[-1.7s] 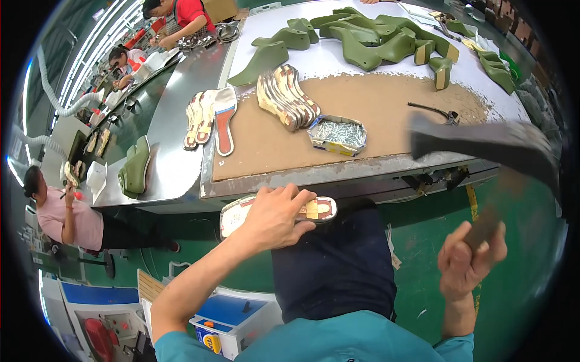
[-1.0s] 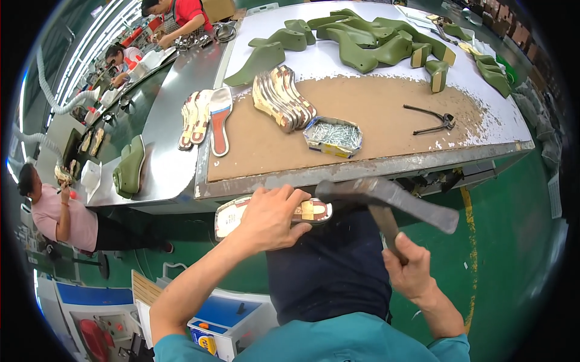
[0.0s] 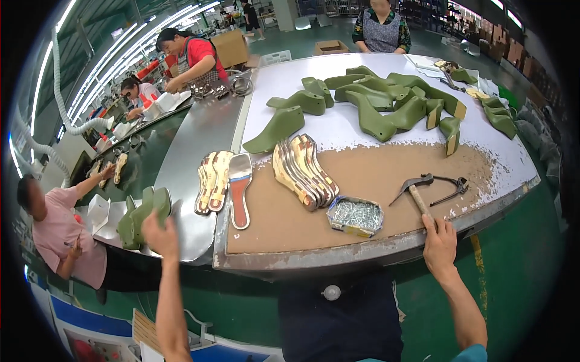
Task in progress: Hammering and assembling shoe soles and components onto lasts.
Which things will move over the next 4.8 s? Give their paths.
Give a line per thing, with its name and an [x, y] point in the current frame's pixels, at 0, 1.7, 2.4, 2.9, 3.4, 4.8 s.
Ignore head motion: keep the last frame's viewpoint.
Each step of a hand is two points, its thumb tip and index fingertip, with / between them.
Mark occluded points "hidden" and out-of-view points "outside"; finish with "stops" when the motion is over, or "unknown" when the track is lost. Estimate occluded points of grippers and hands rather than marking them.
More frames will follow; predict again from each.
wooden-handled hammer: [420, 201] [424, 213] [424, 213] [424, 213] [424, 213] [432, 200]
green shoe last: [156, 213] [121, 221] stops
green shoe last: [450, 134] [444, 162] [325, 278] [301, 306] [303, 301] hidden
cream and red insole: hidden [285, 200] [286, 252] [287, 292] [293, 285] [295, 294]
left hand: [165, 218]/[152, 209] [287, 207]/[284, 193] [295, 267]/[324, 236] [239, 290]/[231, 272] [361, 201]/[359, 199] [332, 292]/[334, 286]
right hand: [430, 234]/[426, 217] [480, 155]/[474, 153] [343, 319]/[358, 274] [334, 298]/[328, 285] [339, 299]/[335, 289] [441, 231]/[442, 209]

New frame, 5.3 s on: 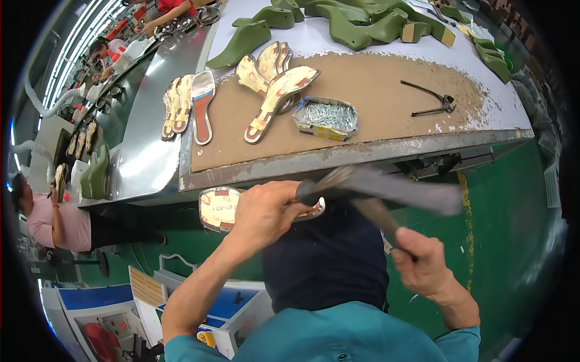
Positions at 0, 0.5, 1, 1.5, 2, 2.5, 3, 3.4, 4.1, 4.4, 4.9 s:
wooden-handled hammer: [376, 210] [398, 191] [449, 192] [346, 207] [372, 210] [412, 118] [412, 116] [415, 117] [408, 119] [414, 126] [414, 126]
green shoe last: hidden hidden hidden hidden hidden [183, 156] [119, 169] stops
cream and red insole: [202, 106] [202, 106] [202, 106] [202, 106] [202, 106] [202, 106] [202, 106] [202, 106] [188, 92] [339, 91] [429, 170]
left hand: [305, 207]/[303, 202] [295, 223]/[297, 188] [297, 221]/[298, 190] [299, 219]/[298, 189] [301, 221]/[297, 190] [173, 162]/[163, 138] [124, 182]/[113, 182] [263, 129]/[251, 116] [198, 119]/[182, 107] [291, 117]/[288, 97] [259, 58]/[235, 43]
right hand: [390, 248]/[386, 227] [397, 239]/[407, 209] [419, 250]/[444, 219] [374, 239]/[367, 223] [374, 244]/[377, 222] [426, 148]/[422, 132] [427, 145]/[423, 128] [428, 145]/[423, 128] [418, 144]/[424, 123] [320, 149]/[327, 110] [415, 202]/[413, 189]

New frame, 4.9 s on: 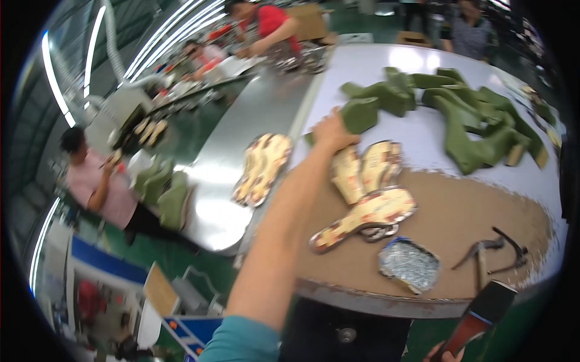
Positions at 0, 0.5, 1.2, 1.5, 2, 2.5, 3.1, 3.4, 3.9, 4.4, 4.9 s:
wooden-handled hammer: [482, 264] [482, 264] [482, 264] [482, 264] [482, 264] [482, 264] [482, 264] [482, 264] [482, 261] [427, 356] [427, 350]
green shoe last: [349, 119] [374, 244] [324, 336] [305, 336] [301, 340] [302, 339] [300, 341] [308, 351] hidden hidden hidden
cream and red insole: [471, 321] [470, 266] [326, 316] [307, 323] [298, 337] [306, 330] [304, 331] [304, 339] [310, 334] stops
left hand: [354, 143]/[332, 115] [361, 237]/[355, 217] [290, 299]/[324, 301] [390, 269]/[403, 261] [406, 252]/[407, 247] [415, 249]/[419, 242] [407, 271]/[402, 263] [333, 334]/[340, 327] [338, 335]/[343, 334] [341, 336]/[346, 334] [334, 345]/[347, 321]
right hand: [442, 354]/[449, 334] [470, 304]/[455, 290] [353, 346]/[367, 310] [345, 346]/[343, 316] [344, 338]/[331, 318] [342, 339]/[331, 314] [342, 336]/[331, 315] [344, 340]/[343, 321] [482, 294]/[488, 271] outside outside

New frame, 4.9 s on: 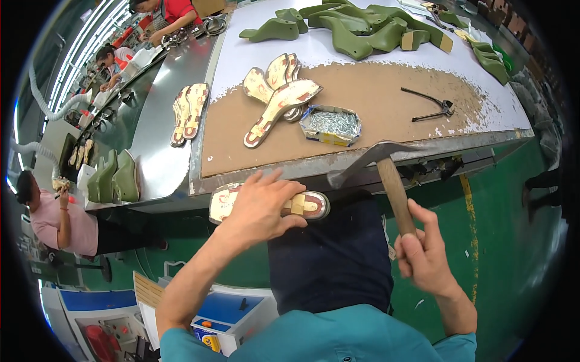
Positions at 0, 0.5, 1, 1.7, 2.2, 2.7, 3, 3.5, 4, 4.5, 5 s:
wooden-handled hammer: [394, 188] [389, 207] [360, 211] [388, 207] [353, 209] [416, 125] [406, 119] [406, 124] [410, 127] stops
green shoe last: hidden hidden hidden hidden hidden [233, 172] [137, 170] [157, 154] stops
cream and red insole: [280, 107] [280, 107] [280, 107] [280, 107] [280, 107] [280, 107] [280, 107] [272, 85] [452, 112] [480, 162] [483, 159]
green shoe last: [387, 35] [387, 35] [387, 35] [387, 35] [387, 35] [387, 35] [387, 35] [387, 35] [387, 35] [393, 34] [436, 81]
left hand: [304, 222]/[303, 190] [306, 223]/[301, 191] [311, 222]/[303, 193] [311, 221]/[303, 190] [309, 224]/[301, 193] [226, 164]/[209, 148] [139, 181]/[128, 186] [263, 124]/[260, 117] [360, 71]/[346, 60] [394, 59]/[377, 35] [267, 33]/[253, 32]
right hand: [403, 239]/[406, 205] [393, 250]/[400, 221] [389, 247]/[386, 225] [385, 247]/[386, 226] [376, 242]/[369, 219] [429, 153]/[424, 134] [422, 147]/[419, 130] [418, 157]/[422, 137] [433, 148]/[411, 155] [467, 186]/[451, 190] [469, 184]/[456, 185]

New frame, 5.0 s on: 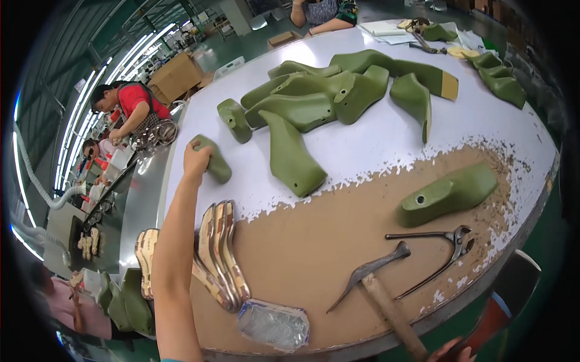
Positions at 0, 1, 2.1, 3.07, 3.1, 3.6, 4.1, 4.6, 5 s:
wooden-handled hammer: [385, 303] [385, 303] [385, 303] [385, 303] [385, 303] [391, 304] outside outside hidden
cream and red insole: [497, 308] outside outside outside outside outside outside outside outside
green shoe last: [213, 160] outside hidden outside outside outside outside hidden hidden
left hand: [209, 147]/[197, 144] outside/[161, 347] [299, 288]/[300, 281] outside outside outside outside outside outside
right hand: [464, 349]/[453, 340] outside outside outside outside [407, 333]/[407, 314] outside outside unknown

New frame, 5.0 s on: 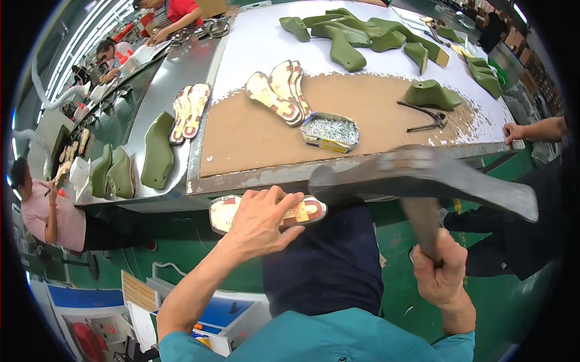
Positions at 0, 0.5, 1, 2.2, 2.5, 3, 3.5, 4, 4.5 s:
wooden-handled hammer: [421, 213] [373, 222] [358, 212] [389, 146] stops
green shoe last: [121, 173] [121, 173] [121, 173] [121, 173] [121, 173] [114, 168] [114, 150] stops
green shoe last: [158, 151] [158, 151] [158, 151] [159, 145] [135, 153] [131, 153] [124, 146] hidden hidden
cream and red insole: [267, 213] [270, 210] hidden [269, 217] [275, 205] [279, 206] [277, 194] [142, 142] hidden
green shoe last: hidden hidden hidden [273, 202] [283, 194] [289, 195] [194, 168] [129, 147] [130, 149]
cream and red insole: [196, 110] [196, 110] [196, 110] [196, 110] [196, 110] [196, 110] [196, 110] [196, 110] [205, 101]
right hand: [400, 258]/[408, 238] [394, 251]/[394, 232] [375, 251]/[375, 232] [310, 228]/[295, 202] [311, 222]/[301, 195] [313, 223]/[303, 195] [306, 219]/[301, 186] [254, 186]/[252, 145] [275, 143]/[273, 121]

